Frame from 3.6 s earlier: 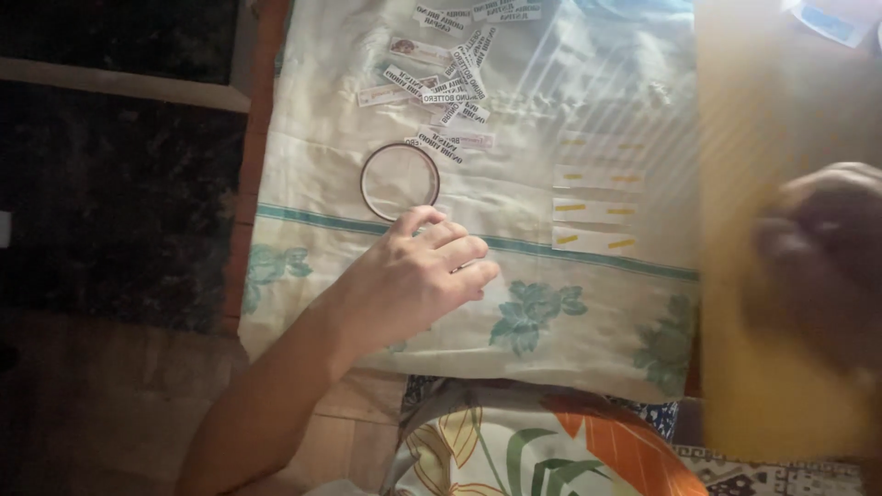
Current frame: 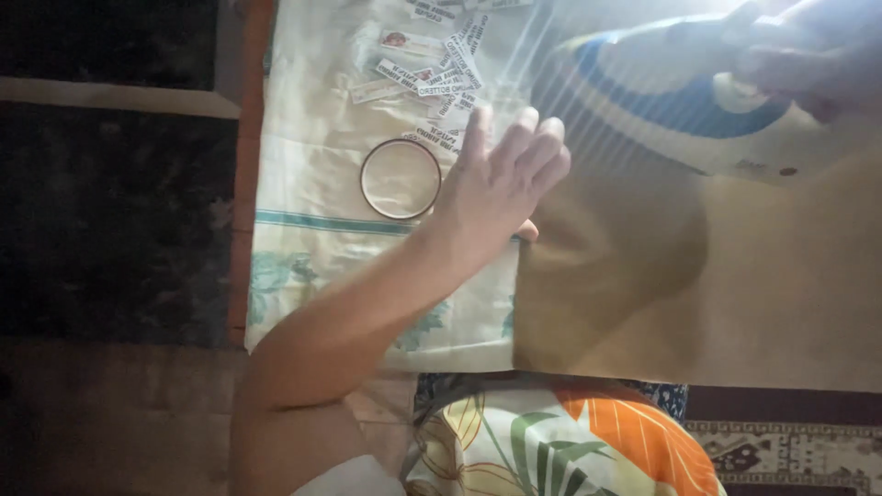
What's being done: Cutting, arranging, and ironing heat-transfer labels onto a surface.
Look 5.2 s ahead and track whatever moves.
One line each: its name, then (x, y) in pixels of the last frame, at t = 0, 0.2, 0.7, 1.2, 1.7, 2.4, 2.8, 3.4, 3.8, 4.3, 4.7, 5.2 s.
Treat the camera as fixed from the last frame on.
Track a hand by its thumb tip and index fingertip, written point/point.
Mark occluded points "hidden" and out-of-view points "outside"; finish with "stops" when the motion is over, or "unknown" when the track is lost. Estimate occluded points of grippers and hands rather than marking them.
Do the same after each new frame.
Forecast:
white and blue clothes iron: (696, 99) (671, 130) (656, 136) (646, 135) (636, 126) stops
left hand: (533, 237)/(548, 131) (520, 177)/(537, 182) (500, 208)/(517, 225) (504, 213)/(514, 224) (499, 227)/(512, 229) (501, 234)/(511, 233) (499, 235)/(512, 232) (497, 238)/(512, 233) (605, 328)/(656, 262) (584, 373)/(647, 300) stops
right hand: (724, 74)/(811, 112) (736, 143)/(724, 120) (720, 113)/(687, 127) (705, 149)/(680, 128) (637, 133)/(714, 123) (640, 148)/(701, 134) (631, 143)/(707, 130) (647, 145)/(715, 112) (642, 141)/(712, 112) (654, 139)/(689, 133) (645, 154)/(710, 119) (639, 148)/(710, 124)

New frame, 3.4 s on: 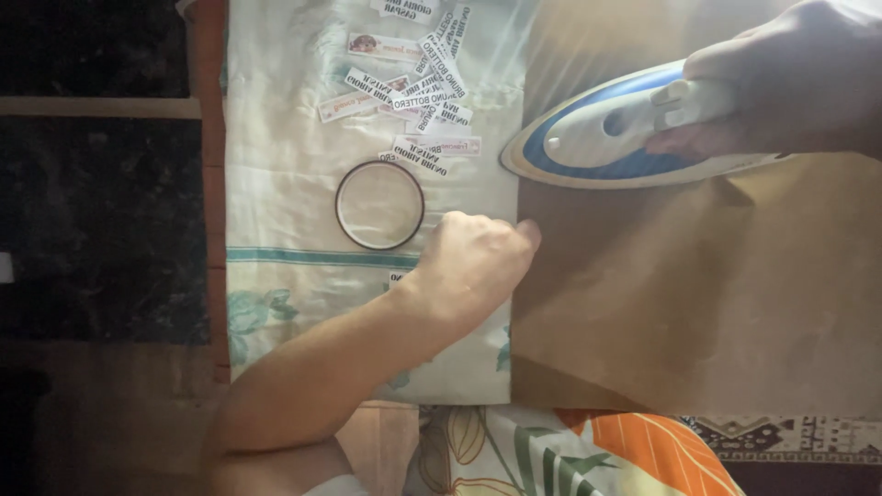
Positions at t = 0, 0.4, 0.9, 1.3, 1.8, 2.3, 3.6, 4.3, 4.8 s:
left hand: (494, 256)/(510, 251) (612, 365)/(669, 299) (591, 403)/(661, 326) stops
right hand: (663, 146)/(746, 105) (656, 142)/(742, 106) (672, 137)/(713, 129) (660, 157)/(739, 113) (653, 152)/(739, 120) (655, 152)/(750, 122) (658, 148)/(753, 118) (667, 141)/(759, 102) (653, 148)/(748, 116)

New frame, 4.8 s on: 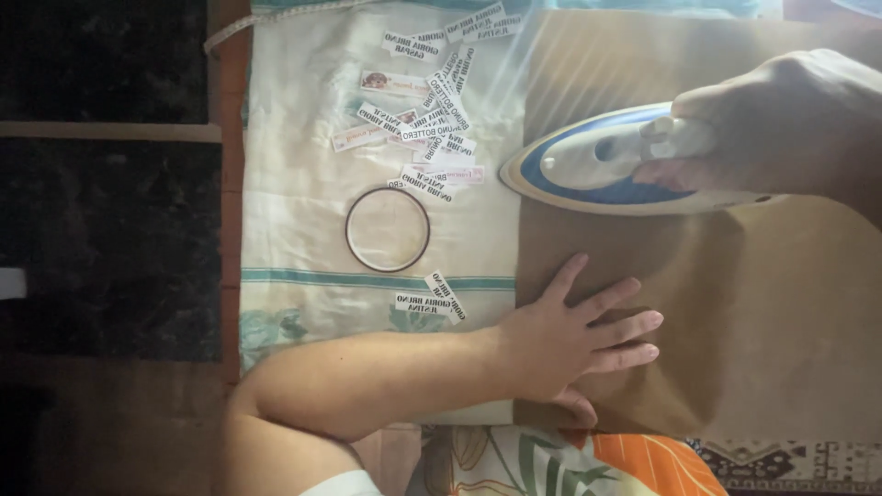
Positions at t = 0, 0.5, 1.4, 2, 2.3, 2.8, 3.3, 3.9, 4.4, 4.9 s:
right hand: (639, 178)/(727, 149) (657, 169)/(720, 134) (644, 172)/(666, 134) (643, 170)/(638, 139) (641, 172)/(660, 134) (635, 175)/(698, 135) (636, 177)/(698, 135) (635, 176)/(706, 136) (632, 177)/(699, 136) (636, 174)/(674, 132)

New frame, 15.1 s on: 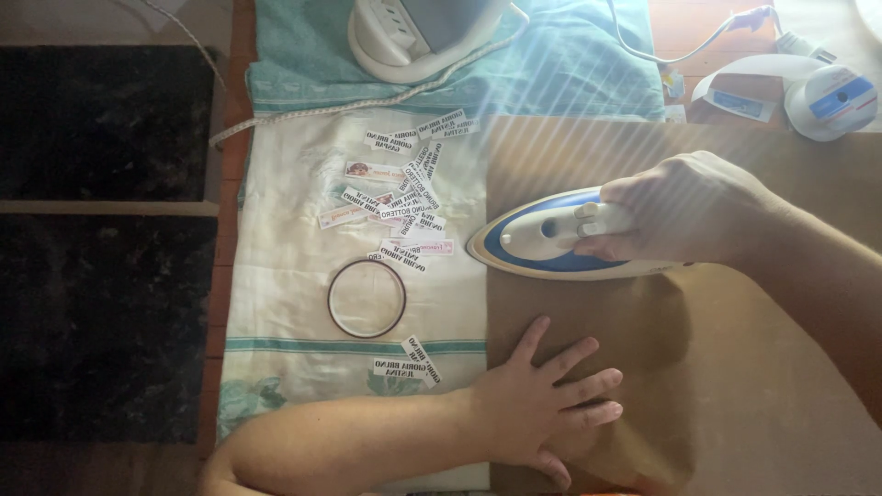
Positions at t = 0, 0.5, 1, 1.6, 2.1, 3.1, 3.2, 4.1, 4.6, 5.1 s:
right hand: (580, 252)/(638, 221) (600, 257)/(598, 220) (579, 252)/(636, 221) stops

